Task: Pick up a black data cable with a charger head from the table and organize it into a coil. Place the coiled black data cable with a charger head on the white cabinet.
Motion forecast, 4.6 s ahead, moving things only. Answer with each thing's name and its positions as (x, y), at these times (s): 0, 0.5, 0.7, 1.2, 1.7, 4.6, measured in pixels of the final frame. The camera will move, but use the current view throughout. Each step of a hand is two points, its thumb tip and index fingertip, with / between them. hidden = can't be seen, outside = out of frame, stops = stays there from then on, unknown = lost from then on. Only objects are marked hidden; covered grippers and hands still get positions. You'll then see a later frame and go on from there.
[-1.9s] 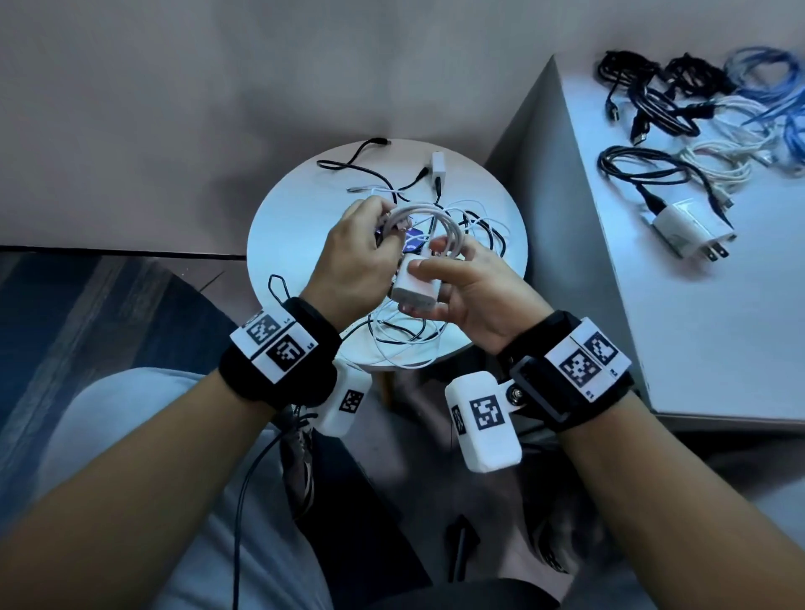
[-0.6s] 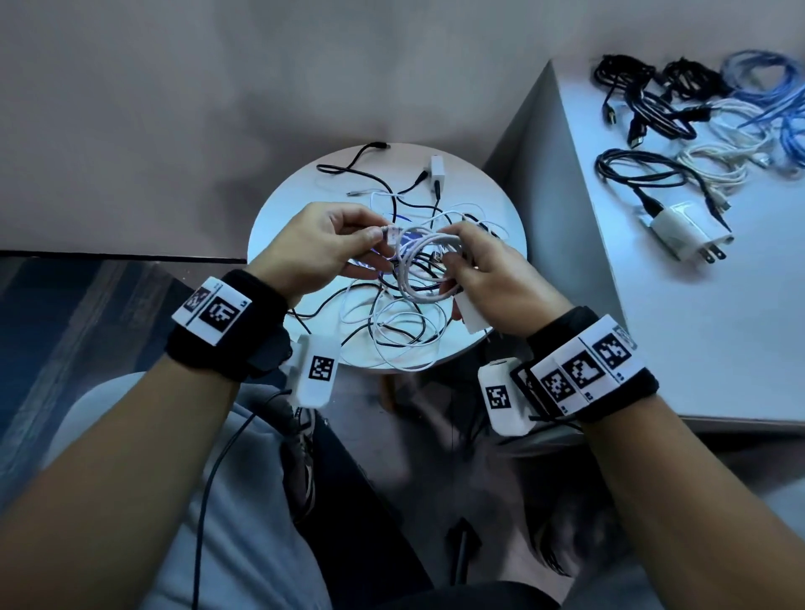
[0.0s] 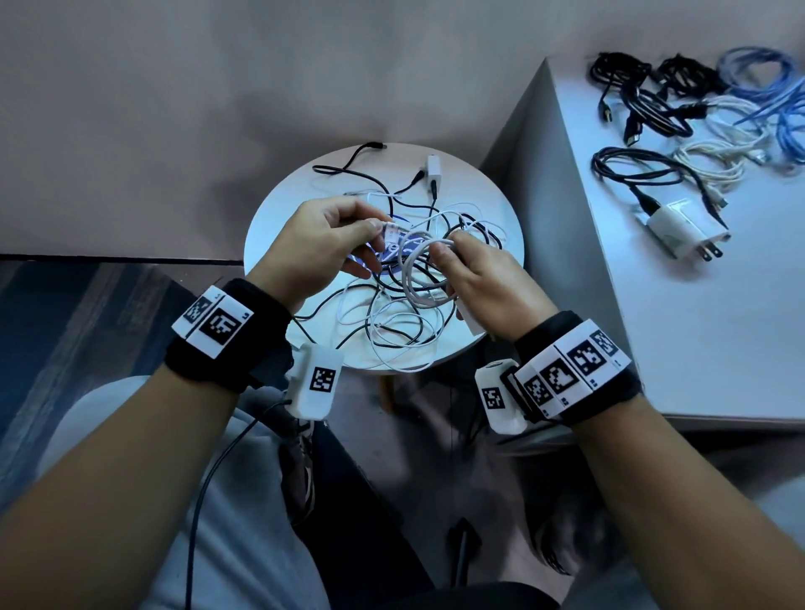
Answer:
white cable with charger head: (424, 270) (425, 262) (426, 263) (421, 253) (422, 244) outside
left hand: (372, 226)/(387, 230) (418, 245)/(396, 261) (412, 237)/(389, 251) (397, 234)/(392, 226) (378, 201)/(391, 222) (499, 463)/(467, 467)
right hand: (431, 242)/(448, 270) (434, 234)/(447, 260) (439, 237)/(434, 256) (438, 235)/(419, 231) (445, 242)/(433, 243) (629, 40)/(628, 49)

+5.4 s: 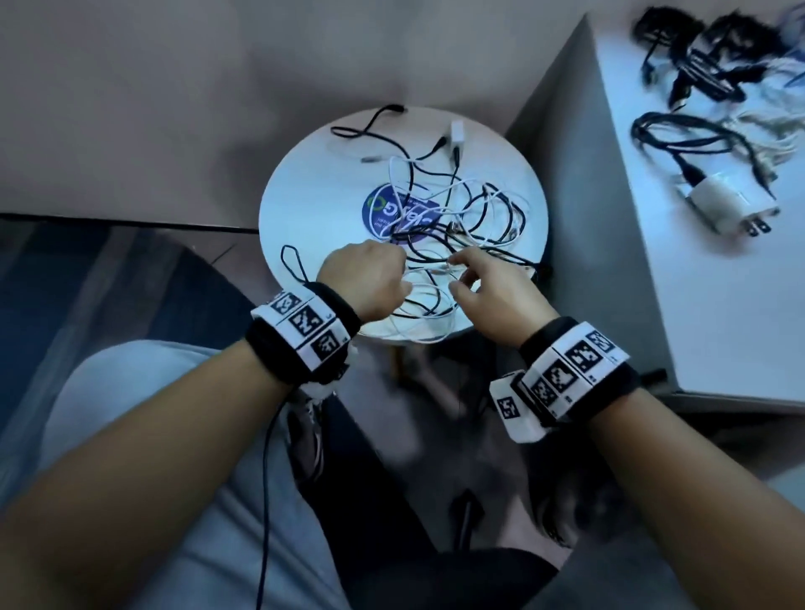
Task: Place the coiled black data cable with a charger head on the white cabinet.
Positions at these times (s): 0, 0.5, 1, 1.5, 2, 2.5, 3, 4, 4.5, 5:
white data cable: (425, 302) (441, 210) (436, 186) (429, 215) (452, 187) (425, 264) (432, 217) (426, 255) (403, 174) (388, 222)
left hand: (411, 277)/(397, 270) (422, 181)/(414, 195) (389, 148)/(403, 186) (430, 175)/(448, 212) (375, 129)/(429, 126) (420, 212)/(443, 209) (399, 158)/(401, 193) (410, 238)/(398, 264) (353, 115)/(393, 119) (386, 143)/(410, 140)
right hand: (453, 281)/(449, 263) (498, 161)/(485, 196) (488, 202)/(480, 224) (460, 198)/(455, 130) (474, 186)/(463, 211) (436, 264)/(435, 271) (459, 190)/(462, 201) (434, 253)/(438, 266) (477, 183)/(466, 191) (392, 301)/(379, 279)

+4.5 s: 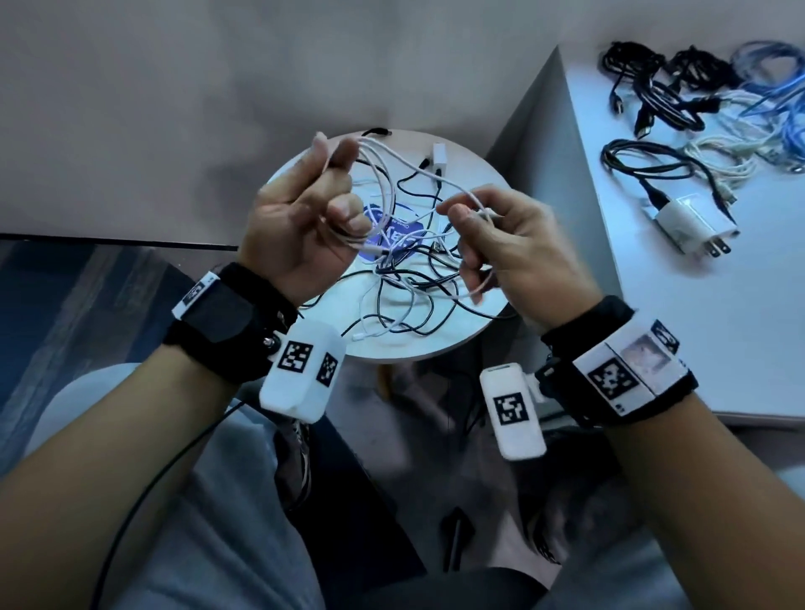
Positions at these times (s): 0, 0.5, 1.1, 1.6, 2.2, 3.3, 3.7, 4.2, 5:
white data cable: (384, 201) (371, 246) (412, 248) (382, 245) (415, 260) (428, 265) (436, 255) (434, 254) (441, 247)
left hand: (335, 146)/(373, 151) (368, 171)/(391, 168) (405, 208)/(402, 250) (374, 175)/(410, 182) (431, 223)/(408, 286) (410, 239)/(412, 248) (422, 228)/(405, 238) (430, 271)/(427, 260) (416, 236)/(427, 248)
right hand: (454, 209)/(445, 217) (376, 322)/(363, 300) (443, 225)/(432, 240) (388, 294)/(378, 297) (418, 250)/(451, 246) (453, 208)/(457, 255) (460, 201)/(465, 248) (460, 208)/(461, 252) (469, 205)/(473, 254)

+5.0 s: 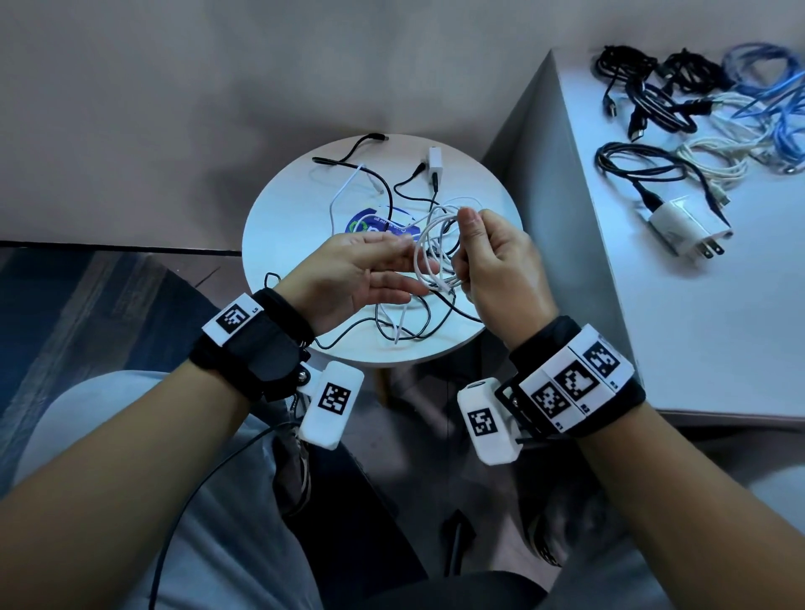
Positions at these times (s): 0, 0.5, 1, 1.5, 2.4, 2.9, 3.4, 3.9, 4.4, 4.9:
white data cable: (436, 252) (430, 261) (434, 260) (429, 259) (418, 266) (411, 279) (422, 271) (423, 257) (415, 257) (414, 262)
left hand: (411, 241)/(422, 253) (398, 231)/(402, 247) (425, 267)/(411, 261) (403, 240)/(403, 234) (417, 255)/(397, 257) (401, 266)/(397, 253) (419, 224)/(409, 260) (408, 223)/(406, 250) (401, 219)/(399, 245) (403, 226)/(410, 251)
right hand: (464, 209)/(468, 258) (447, 220)/(459, 267) (458, 215)/(461, 263) (455, 218)/(464, 265) (441, 230)/(443, 271) (426, 246)/(425, 284) (441, 225)/(426, 260) (470, 248)/(437, 232) (467, 226)/(456, 231) (463, 232)/(455, 232)

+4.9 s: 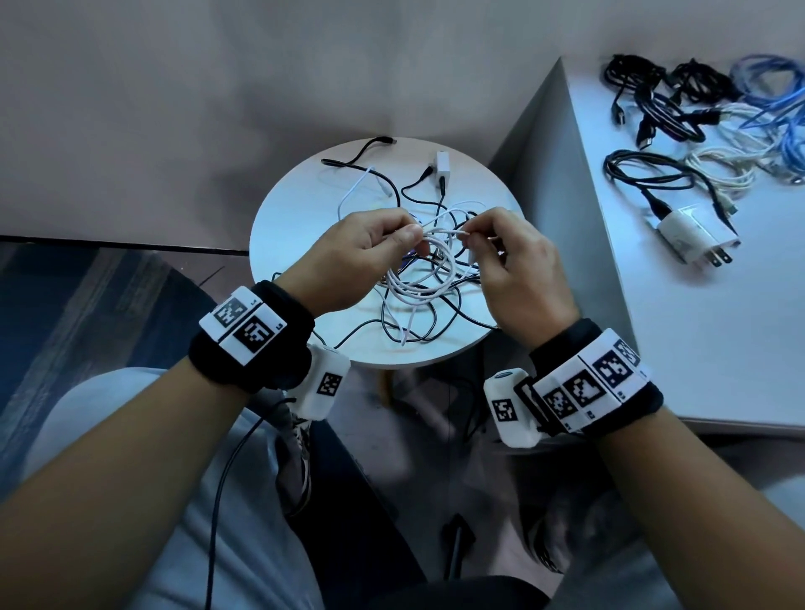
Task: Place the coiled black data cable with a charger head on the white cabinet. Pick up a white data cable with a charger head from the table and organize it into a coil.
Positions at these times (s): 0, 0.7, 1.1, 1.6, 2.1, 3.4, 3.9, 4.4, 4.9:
white data cable: (424, 264) (437, 254) (431, 253) (446, 249) (445, 248) (796, 224) (798, 218) (803, 209) outside
left hand: (414, 228)/(420, 253) (419, 223)/(413, 231) (425, 221)/(412, 236) (424, 242)/(414, 258) (420, 230)/(424, 240) (515, 472)/(495, 488) (517, 472)/(500, 487) (509, 464)/(492, 470) (512, 429)/(497, 434)
right hand: (473, 235)/(465, 236) (462, 223)/(435, 238) (457, 250)/(451, 207) (460, 245)/(457, 226) (465, 242)/(444, 247) outside outside outside outside

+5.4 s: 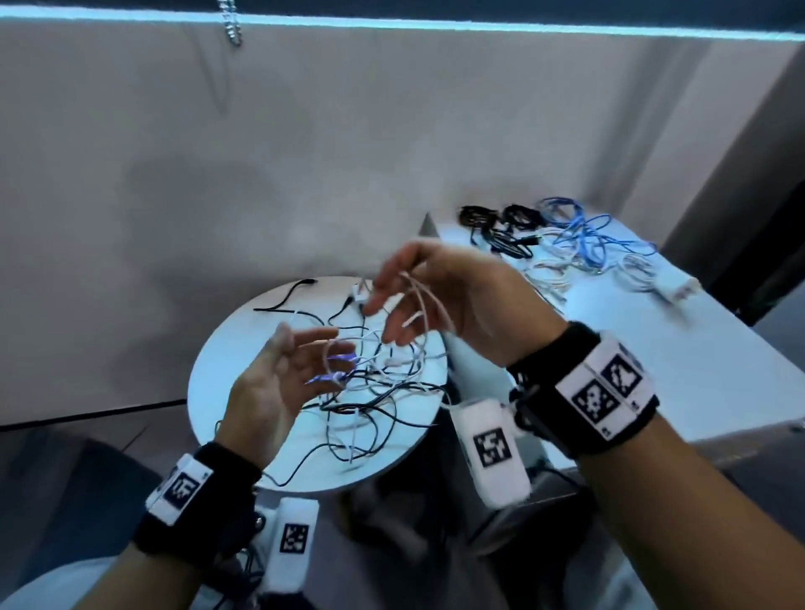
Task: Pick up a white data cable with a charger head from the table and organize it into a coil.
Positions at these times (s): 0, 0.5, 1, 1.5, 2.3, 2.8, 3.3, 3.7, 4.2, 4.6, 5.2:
white data cable: (402, 330) (400, 409) (366, 397) (351, 392) (358, 454) (369, 379) (319, 392) (360, 395) (303, 361) (314, 429) (355, 385)
left hand: (285, 325)/(336, 337) (401, 391)/(377, 352) (337, 343)/(339, 350) (335, 333)/(337, 360) (346, 369)/(356, 377) (325, 347)/(333, 370) (303, 328)/(325, 328) (355, 379)/(362, 412) (264, 313)/(304, 307) (327, 361)/(322, 371) (341, 354)/(330, 389)
right hand: (416, 280)/(382, 286) (395, 339)/(391, 332) (414, 358)/(389, 343) (362, 356)/(350, 360) (347, 425)/(336, 443) (391, 340)/(388, 349) (317, 462)/(322, 477) (371, 366)/(393, 397) (349, 405)/(359, 444) (322, 468)/(332, 492) (386, 358)/(395, 346)

